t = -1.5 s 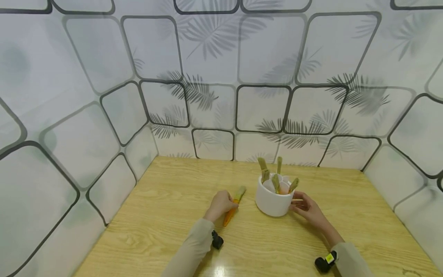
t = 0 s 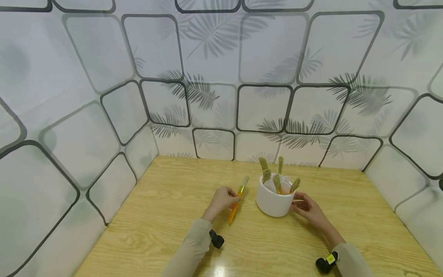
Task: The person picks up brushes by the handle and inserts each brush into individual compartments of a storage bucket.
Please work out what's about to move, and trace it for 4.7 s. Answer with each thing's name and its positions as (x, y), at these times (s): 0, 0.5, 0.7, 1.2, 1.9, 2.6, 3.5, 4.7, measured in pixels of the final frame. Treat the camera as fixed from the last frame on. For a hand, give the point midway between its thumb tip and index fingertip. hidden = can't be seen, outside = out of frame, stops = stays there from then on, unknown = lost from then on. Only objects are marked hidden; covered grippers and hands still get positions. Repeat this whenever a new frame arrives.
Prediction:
orange-handled paintbrush: (238, 199) (239, 194) (240, 192) (241, 189) (241, 185) (242, 183) (247, 179) (255, 172)
left hand: (239, 199) (240, 193) (241, 192) (241, 189) (241, 187) (243, 186) (246, 181) (254, 175)

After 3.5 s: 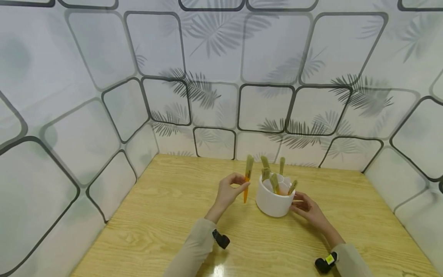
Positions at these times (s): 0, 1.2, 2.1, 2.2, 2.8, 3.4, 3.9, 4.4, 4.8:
orange-handled paintbrush: (248, 178) (257, 171) (261, 169) (262, 168) (265, 166) (268, 166) (269, 169) (269, 173) (267, 174)
left hand: (247, 181) (256, 175) (261, 172) (262, 172) (264, 170) (267, 169) (268, 171) (268, 174) (267, 175)

